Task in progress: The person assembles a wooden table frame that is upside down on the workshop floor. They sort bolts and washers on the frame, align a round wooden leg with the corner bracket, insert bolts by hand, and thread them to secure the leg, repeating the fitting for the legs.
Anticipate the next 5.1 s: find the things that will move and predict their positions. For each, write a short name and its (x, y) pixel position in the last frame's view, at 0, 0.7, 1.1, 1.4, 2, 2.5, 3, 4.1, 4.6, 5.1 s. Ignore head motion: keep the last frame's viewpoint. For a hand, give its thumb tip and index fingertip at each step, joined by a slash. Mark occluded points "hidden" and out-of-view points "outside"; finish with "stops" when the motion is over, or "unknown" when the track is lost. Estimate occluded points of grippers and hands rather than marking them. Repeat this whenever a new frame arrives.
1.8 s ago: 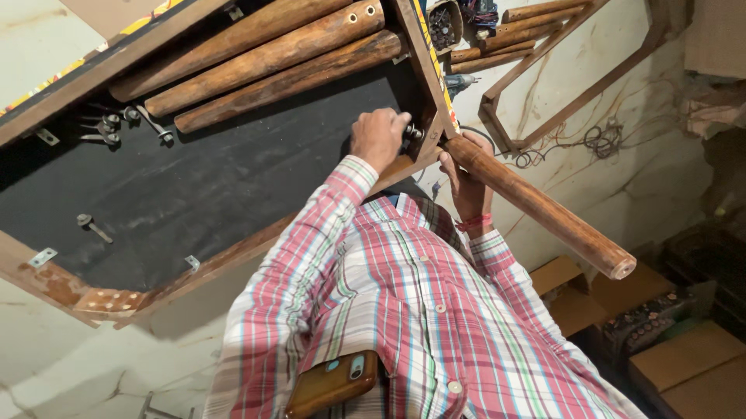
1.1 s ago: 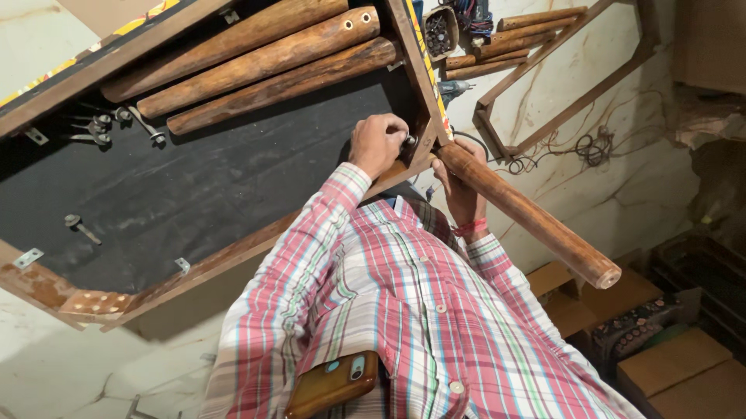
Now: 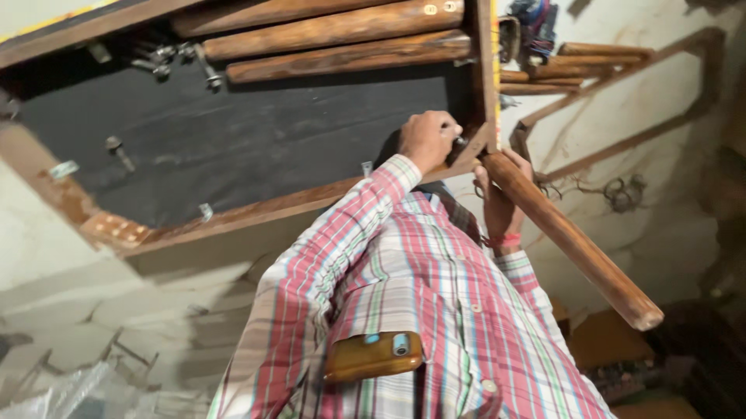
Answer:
metal bolt with washer: (459, 142) hidden hidden hidden (470, 149) (467, 146) (467, 144) (472, 144) stops
left hand: (464, 123)/(457, 128) (458, 149)/(476, 120) (461, 138)/(488, 115) (472, 137)/(493, 113) (465, 137)/(488, 119) (472, 123)/(462, 111) (468, 121)/(466, 107) (477, 124)/(479, 112) (472, 127)/(470, 118) (475, 130)/(479, 121)

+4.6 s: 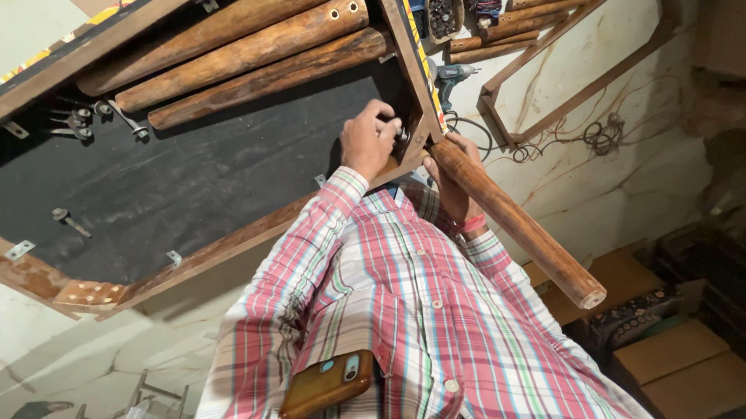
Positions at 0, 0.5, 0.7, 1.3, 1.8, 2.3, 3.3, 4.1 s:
left hand: (398, 116)/(393, 107) (401, 118)/(402, 108) (401, 112)/(399, 97) (404, 116)/(403, 106) (403, 114)/(407, 103) (407, 112)/(405, 102) (419, 121)/(410, 131) (419, 138)/(434, 92)
right hand: (418, 152)/(445, 122) (419, 151)/(446, 123) (419, 150)/(446, 122) (420, 148)/(446, 119) (421, 146)/(445, 118) (426, 141)/(448, 118) (428, 151)/(457, 119) (435, 156)/(466, 123)

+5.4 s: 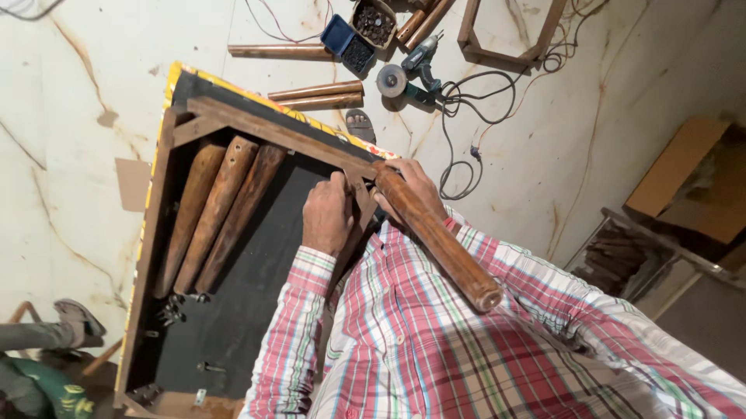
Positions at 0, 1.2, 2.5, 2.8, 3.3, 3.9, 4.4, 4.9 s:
round wooden table leg: (437, 236) (431, 212) (410, 161) (397, 154) (380, 155) (360, 157) (406, 189) (406, 189)
round wooden table leg: (241, 216) (241, 216) (241, 216) (241, 216) (241, 216) (241, 216) (215, 221) (230, 258)
left hand: (350, 194)/(343, 180) (349, 178)/(341, 151) (345, 157)/(331, 138) (339, 154)/(329, 136) (334, 136)/(322, 118) (356, 148)/(336, 130) (247, 211)/(228, 205) (252, 259)/(229, 251)
right hand: (378, 198)/(388, 163) (371, 179)/(384, 150) (362, 155)/(363, 145) (357, 151)/(359, 144) unknown

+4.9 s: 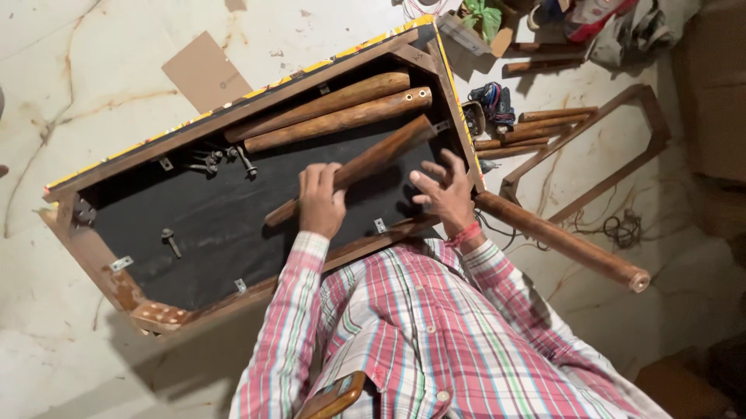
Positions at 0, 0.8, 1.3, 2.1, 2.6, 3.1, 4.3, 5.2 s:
round wooden table leg: (352, 170) (287, 258) (295, 249) (304, 266) (304, 248) (247, 302) outside outside
metal bolt with washer: (171, 242) (171, 242) (171, 242) (171, 242) (171, 242) (171, 242) (175, 221) (175, 299)
left hand: (340, 191)/(339, 166) (301, 240)/(278, 215) (308, 248)/(287, 218) (311, 244)/(301, 219) (317, 235)/(298, 216) (222, 268)/(268, 262) (143, 411)/outside (129, 359)/(101, 355)
right hand: (416, 175)/(434, 153) (277, 314)/(280, 251) (282, 294)/(264, 240) (298, 314)/(274, 262) (267, 318)/(244, 274) (240, 383)/(198, 348) (160, 241)/(163, 221) (160, 302)/(166, 295)

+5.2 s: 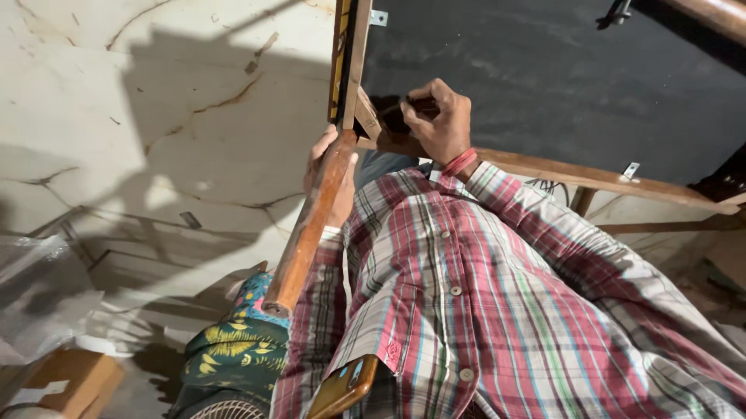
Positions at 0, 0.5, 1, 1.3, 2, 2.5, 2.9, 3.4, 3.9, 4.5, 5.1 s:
round wooden table leg: (311, 221) (299, 227) (311, 225) (320, 224) (316, 228) (317, 227) (318, 227) (315, 230) (317, 228) (328, 218) (367, 177)
metal bolt with washer: (396, 107) (373, 114) (380, 116) (378, 116) hidden hidden hidden (374, 116) hidden hidden hidden
left hand: (357, 150)/(345, 128) (362, 140)/(343, 111) (367, 141)/(348, 114) (369, 140)/(348, 113) (361, 136)/(339, 105) (363, 134)/(339, 100) (363, 133)/(338, 98) (361, 132)/(340, 98) (357, 138)/(331, 105) (352, 145)/(333, 118) (364, 140)/(350, 117)
right hand: (404, 104)/(416, 100) (379, 118)/(383, 111) (385, 121)/(383, 112) (380, 116)/(381, 118) (373, 103)/(389, 120) (375, 102)/(381, 119) (370, 99)/(381, 123) (386, 119)/(379, 111) (379, 119)/(378, 114) (382, 117)/(383, 105) (383, 89)/(391, 92)

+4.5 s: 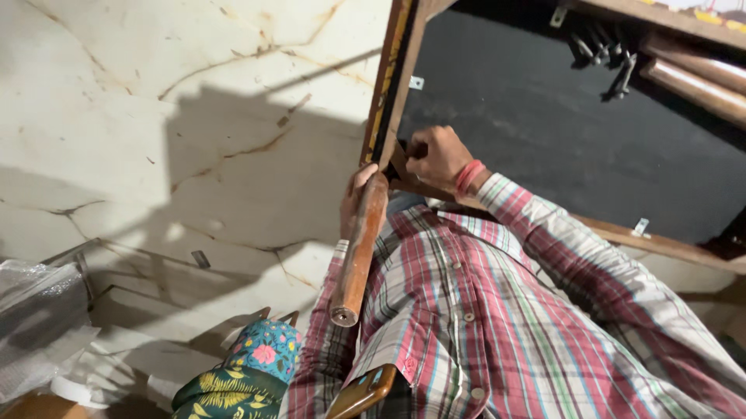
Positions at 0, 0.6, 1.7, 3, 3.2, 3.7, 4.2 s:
round wooden table leg: (361, 248) (394, 217) (407, 214) (398, 241) (398, 242) (401, 245) (407, 246)
metal bolt with washer: hidden hidden hidden (571, 65) (462, 143) (450, 148) (451, 153)
left hand: (388, 183)/(375, 158) (394, 183)/(384, 161) (405, 177)/(394, 154) (438, 167)/(438, 144) (441, 166)/(441, 143) (440, 167)/(430, 139) (438, 165)/(428, 138)
right hand: (412, 163)/(413, 153) (415, 139)/(420, 143) (420, 138)/(417, 127) (565, 75)/(574, 70) (473, 151)/(472, 140) (467, 154)/(455, 144) (460, 154)/(454, 140)

